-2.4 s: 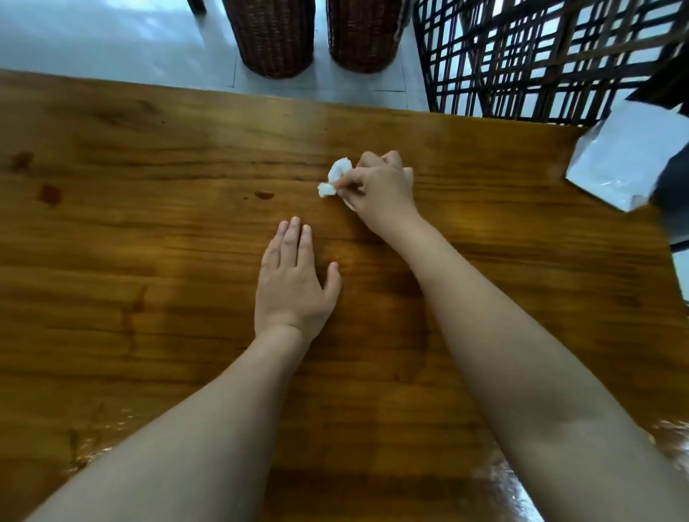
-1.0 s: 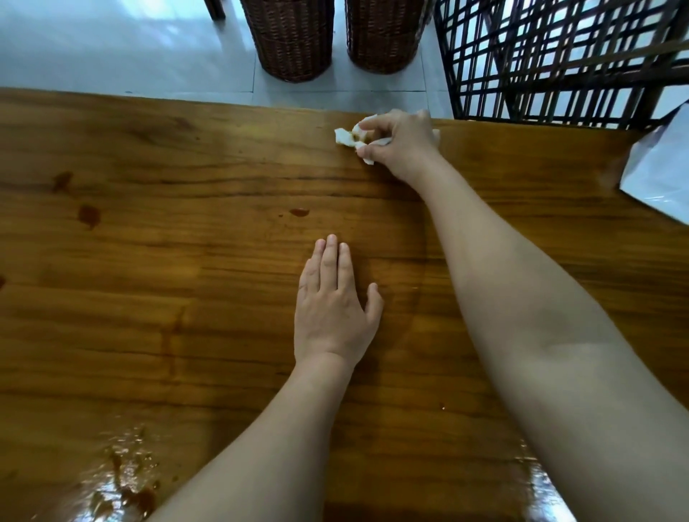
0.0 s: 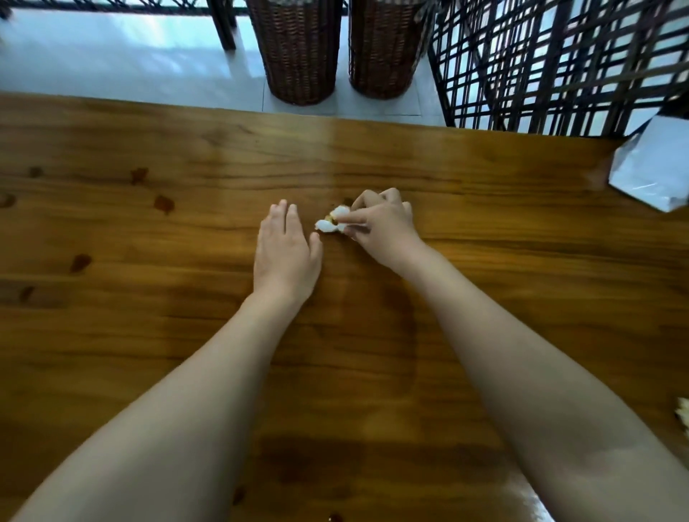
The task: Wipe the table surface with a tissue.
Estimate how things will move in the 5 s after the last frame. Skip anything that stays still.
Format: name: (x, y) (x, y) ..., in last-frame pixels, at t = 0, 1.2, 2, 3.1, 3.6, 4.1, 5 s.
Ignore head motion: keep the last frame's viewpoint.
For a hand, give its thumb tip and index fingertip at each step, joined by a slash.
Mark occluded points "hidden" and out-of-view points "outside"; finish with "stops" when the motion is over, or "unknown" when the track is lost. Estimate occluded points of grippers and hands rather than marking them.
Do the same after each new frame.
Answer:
crumpled stained white tissue: (337, 221) (348, 222) (363, 346) outside (278, 466) outside (341, 466)
left hand: (312, 227)/(287, 197) (329, 223)/(302, 193) (294, 389)/(277, 338) outside outside/(191, 504) outside/(191, 506) outside/(191, 502)
right hand: (342, 221)/(335, 211) (350, 220)/(352, 216) (371, 356)/(373, 334) outside (280, 481)/(290, 454) outside (344, 479)/(348, 454)

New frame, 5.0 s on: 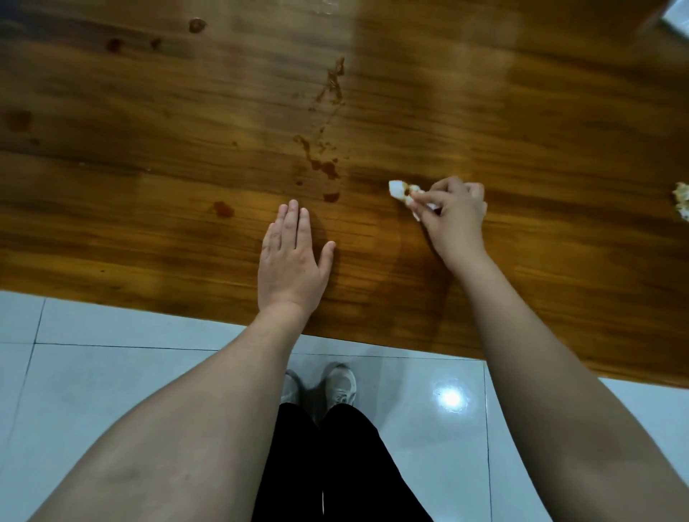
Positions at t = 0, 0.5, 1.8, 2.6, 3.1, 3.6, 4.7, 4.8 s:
crumpled stained white tissue: (408, 195) (415, 221) (239, 210) (232, 178) (227, 210) (238, 169) (293, 192) (294, 184)
left hand: (330, 236)/(298, 199) (330, 237)/(299, 200) (208, 230)/(187, 192) (196, 188)/(201, 154) (195, 186)/(198, 151) (197, 185)/(201, 154) (246, 140)/(231, 109) (259, 121)/(244, 89)
right hand: (412, 197)/(412, 191) (422, 224)/(420, 215) (245, 210)/(247, 197) (232, 191)/(234, 183) (221, 223)/(232, 216) (236, 170)/(241, 161) (294, 202)/(294, 185) (297, 194)/(297, 177)

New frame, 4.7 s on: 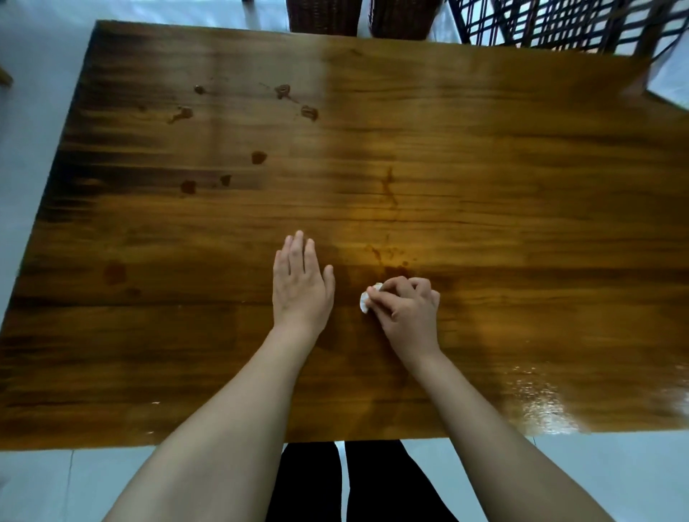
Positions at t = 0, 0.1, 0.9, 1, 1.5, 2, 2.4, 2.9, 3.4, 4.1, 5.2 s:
crumpled stained white tissue: (369, 297) (368, 288) (397, 277) (394, 272) (400, 284) (408, 261) (415, 310) (404, 273) (377, 271) (370, 310) (380, 179)
left hand: (327, 261)/(305, 233) (333, 241)/(313, 212) (338, 233)/(319, 208) stops
right hand: (372, 306)/(370, 291) (372, 297)/(371, 283) (398, 284)/(397, 276) (397, 273)/(396, 267) (401, 281)/(399, 275) (410, 261)/(410, 256) (418, 316)/(416, 306) (407, 270)/(405, 265) (380, 269)/(379, 264) (373, 317)/(372, 308) (380, 176)/(380, 176)

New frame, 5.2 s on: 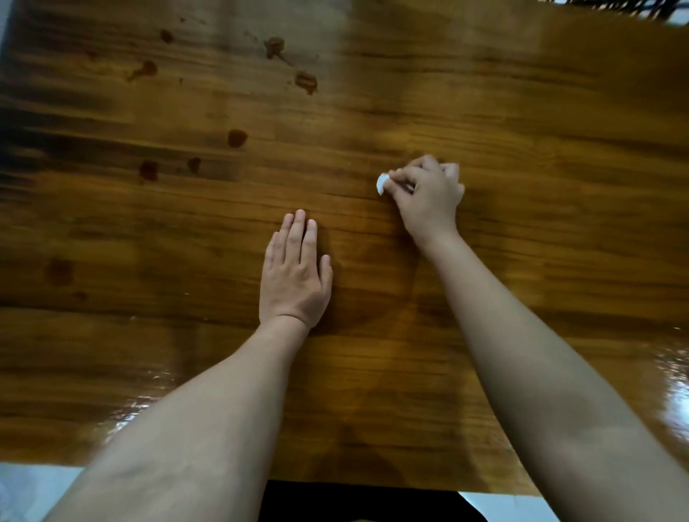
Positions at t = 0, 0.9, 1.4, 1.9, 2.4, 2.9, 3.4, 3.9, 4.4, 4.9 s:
crumpled stained white tissue: (384, 183) (391, 175) (420, 253) (555, 296) outside outside outside stops
left hand: (326, 250)/(307, 212) (325, 250)/(308, 213) (332, 246)/(310, 213) (458, 275)/(436, 230) outside outside outside outside outside outside
right hand: (386, 177)/(387, 176) (397, 167)/(395, 165) (428, 249)/(426, 244) (573, 297)/(564, 292) outside outside outside outside outside outside

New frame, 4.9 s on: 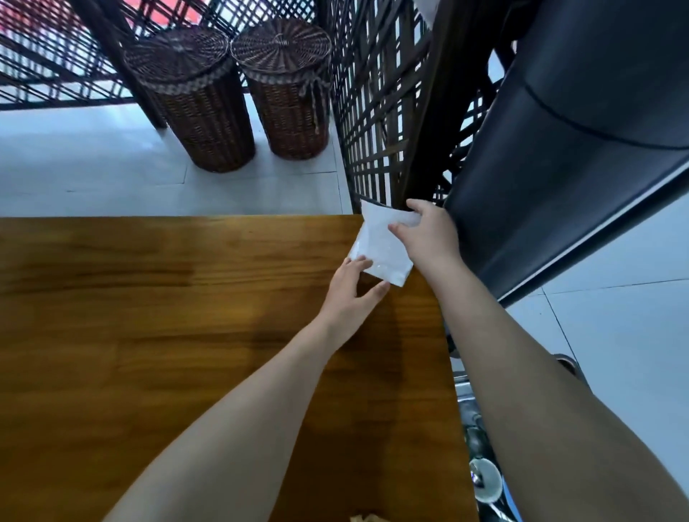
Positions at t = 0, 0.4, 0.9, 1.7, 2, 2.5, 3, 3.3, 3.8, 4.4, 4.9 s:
folded white tissue: (388, 229) (386, 224) (396, 188) (312, 371) (309, 418) (307, 412) (262, 454) outside outside outside outside
left hand: (387, 280)/(374, 257) (385, 285)/(380, 263) (387, 285)/(379, 265) (248, 395)/(261, 370) (231, 437)/(243, 406) (209, 477)/(225, 442) outside/(130, 510) outside unknown
right hand: (393, 218)/(407, 195) (401, 198)/(398, 201) (408, 154)/(407, 160) (307, 367)/(309, 362) (331, 410)/(336, 397) (302, 428)/(307, 396) (255, 460)/(266, 446) outside outside outside outside

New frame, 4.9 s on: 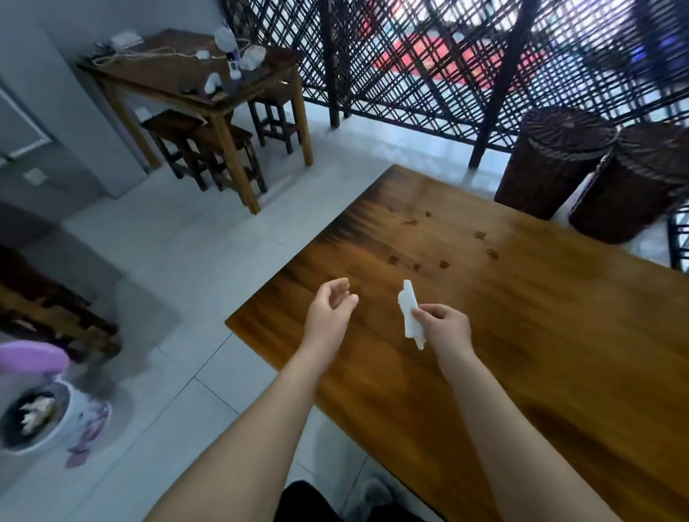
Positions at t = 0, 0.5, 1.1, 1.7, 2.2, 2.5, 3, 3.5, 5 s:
folded white tissue: (411, 314) (367, 300) (339, 304) (333, 293) (331, 295) (332, 287) (339, 275) (344, 266) (336, 308)
left hand: (354, 288)/(347, 277) (304, 256)/(308, 251) (297, 259)/(305, 257) (305, 265)/(313, 263) (318, 264)/(326, 257) (322, 265)/(327, 258) (323, 265)/(328, 258) (323, 266)/(327, 259) (316, 267)/(323, 263)
right hand: (415, 306)/(415, 305) (371, 294)/(375, 294) (347, 295)/(355, 292) (335, 293)/(343, 288) (324, 303)/(328, 291) (329, 289)/(334, 285) (340, 275)/(345, 270) (346, 267)/(349, 263) (339, 304)/(342, 301)

